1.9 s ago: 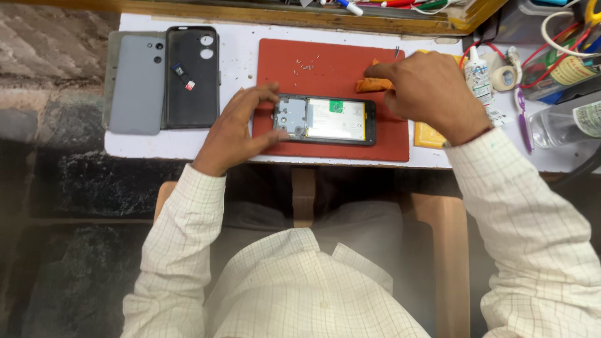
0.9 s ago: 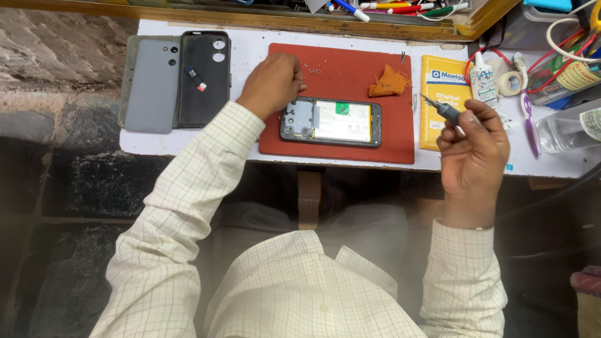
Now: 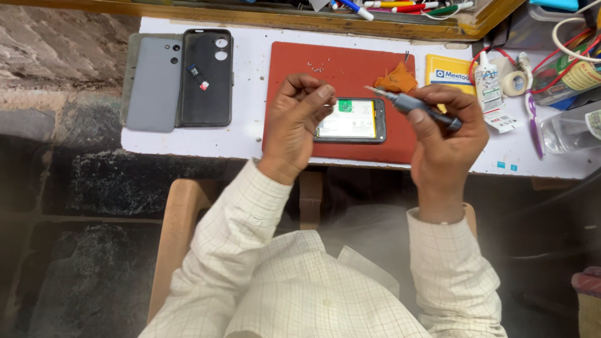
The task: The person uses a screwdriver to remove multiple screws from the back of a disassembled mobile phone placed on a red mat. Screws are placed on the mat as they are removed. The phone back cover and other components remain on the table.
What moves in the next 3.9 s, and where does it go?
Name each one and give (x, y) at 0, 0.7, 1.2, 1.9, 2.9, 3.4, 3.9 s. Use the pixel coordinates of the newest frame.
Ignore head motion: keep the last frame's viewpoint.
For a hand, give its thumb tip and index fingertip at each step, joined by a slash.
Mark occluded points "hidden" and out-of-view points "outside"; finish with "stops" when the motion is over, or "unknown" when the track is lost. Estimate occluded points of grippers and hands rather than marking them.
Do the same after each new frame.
grey precision screwdriver: (418, 107) (401, 118) (419, 115) (417, 118) (399, 114) (400, 113) (400, 109)
left hand: (323, 93)/(312, 87) (342, 98)/(332, 93) (324, 97)/(315, 85) (292, 148)/(280, 98) stops
right hand: (413, 113)/(434, 100) (392, 123)/(416, 110) (409, 120)/(443, 107) (405, 126)/(419, 95) (391, 116)/(398, 99) (394, 102)/(401, 95) (381, 132)/(375, 94)

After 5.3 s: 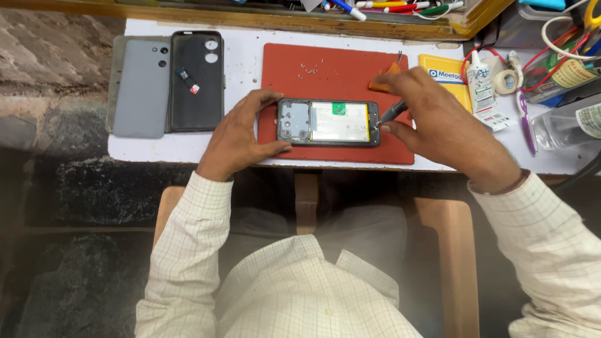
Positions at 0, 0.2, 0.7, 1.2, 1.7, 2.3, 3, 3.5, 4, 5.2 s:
grey precision screwdriver: (395, 110) (396, 112) (405, 109) (442, 120) (434, 117) (425, 128) (427, 130) (436, 111) (411, 104) (391, 105)
left hand: (289, 149)/(276, 98) (289, 149)/(276, 96) (289, 95)/(282, 89) (298, 74)/(291, 75) (296, 84)/(283, 79) (362, 119)/(348, 100) (371, 130)/(361, 104) (309, 117)/(296, 102) (289, 104)/(280, 97) (320, 121)/(308, 101)
right hand: (381, 128)/(374, 89) (386, 105)/(393, 96) (390, 116)/(396, 91) (430, 119)/(450, 101) (434, 113)/(455, 104) (418, 128)/(441, 114) (417, 132)/(444, 118) (420, 112)/(439, 92) (395, 111)/(405, 87) (373, 101)/(380, 84)

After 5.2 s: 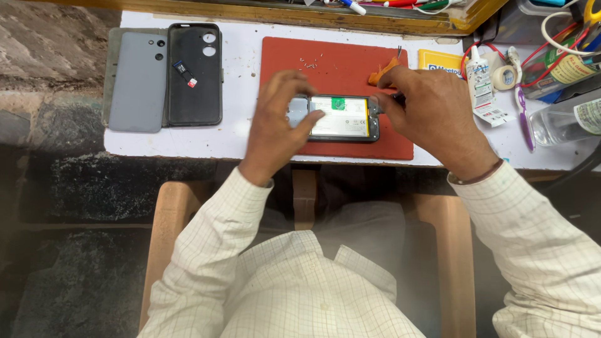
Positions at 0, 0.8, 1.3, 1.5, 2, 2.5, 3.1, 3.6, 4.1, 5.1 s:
grey precision screwdriver: (394, 100) (398, 96) (397, 95) (396, 89) (395, 90) (400, 89) (417, 93) (421, 116) (419, 116) (412, 90)
left hand: (323, 116)/(311, 96) (332, 88)/(312, 46) (290, 147)/(286, 89) (292, 146)/(285, 85) (287, 101)/(284, 76) (301, 65)/(296, 64) (304, 77)/(293, 75) (354, 100)/(339, 94) (357, 97)/(342, 94) (303, 128)/(292, 101)
right hand: (377, 95)/(384, 79) (391, 105)/(381, 78) (381, 101)/(379, 78) (384, 100)/(377, 73) (378, 101)/(373, 73) (385, 105)/(383, 75) (397, 96)/(410, 79) (414, 117)/(438, 107) (406, 120)/(435, 115) (398, 99)/(409, 80)

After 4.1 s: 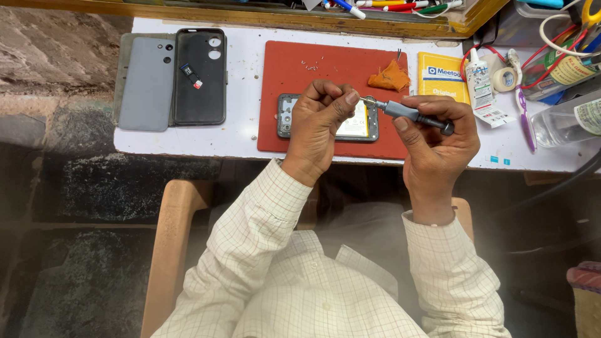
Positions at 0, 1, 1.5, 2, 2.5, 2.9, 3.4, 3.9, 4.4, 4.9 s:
grey precision screwdriver: (409, 114) (403, 90) (399, 89) (383, 86) (382, 86) (392, 83) stops
left hand: (350, 97)/(336, 93) (300, 127)/(289, 102) (300, 128)/(289, 102) (300, 124)/(289, 99) (333, 109)/(330, 85) (372, 107)/(364, 49) (321, 123)/(320, 82) (290, 144)/(283, 83) stops
right hand: (397, 117)/(424, 113) (390, 98)/(401, 80) (385, 97)/(395, 77) (382, 93)/(372, 68) (369, 101)/(360, 63) (376, 89)/(386, 71) (381, 99)/(375, 65) (376, 94)/(371, 67) (372, 85)/(373, 58) (375, 91)/(376, 67)

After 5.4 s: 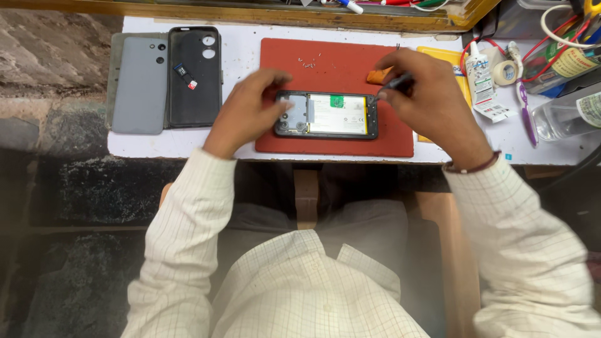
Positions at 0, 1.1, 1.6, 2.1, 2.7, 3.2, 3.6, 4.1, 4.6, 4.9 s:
grey precision screwdriver: (397, 84) (440, 110) (408, 114) (411, 115) (408, 113) (407, 114) (409, 114) (432, 99) (413, 94) (411, 92)
left hand: (291, 107)/(287, 81) (334, 47)/(325, 51) (357, 99)/(342, 94) (357, 102)/(343, 95) (354, 93)/(339, 91) (352, 93)/(338, 86) (357, 96)/(342, 85) (299, 129)/(287, 93) (297, 143)/(288, 89) (297, 144)/(288, 89)
right hand: (386, 96)/(386, 71) (439, 113)/(462, 102) (404, 121)/(430, 101) (410, 120)/(431, 103) (402, 121)/(429, 108) (401, 123)/(427, 111) (406, 119)/(428, 108) (421, 104)/(434, 84) (401, 101)/(412, 80) (398, 102)/(410, 79)

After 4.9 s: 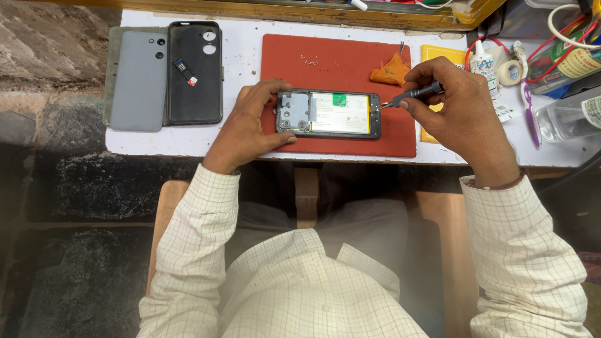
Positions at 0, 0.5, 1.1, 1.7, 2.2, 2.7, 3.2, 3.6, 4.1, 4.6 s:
grey precision screwdriver: (414, 93) (405, 88) (398, 85) (396, 90) (399, 87) (402, 83) (405, 80) (403, 84) (403, 86) (408, 87)
right hand: (401, 102)/(414, 79) (389, 96)/(397, 74) (383, 102)/(375, 63) (391, 84)/(393, 67) (380, 101)/(384, 63) (389, 92)/(382, 64) (385, 90)/(393, 59) (391, 81)/(393, 71) (388, 105)/(393, 58) (389, 89)/(397, 66)

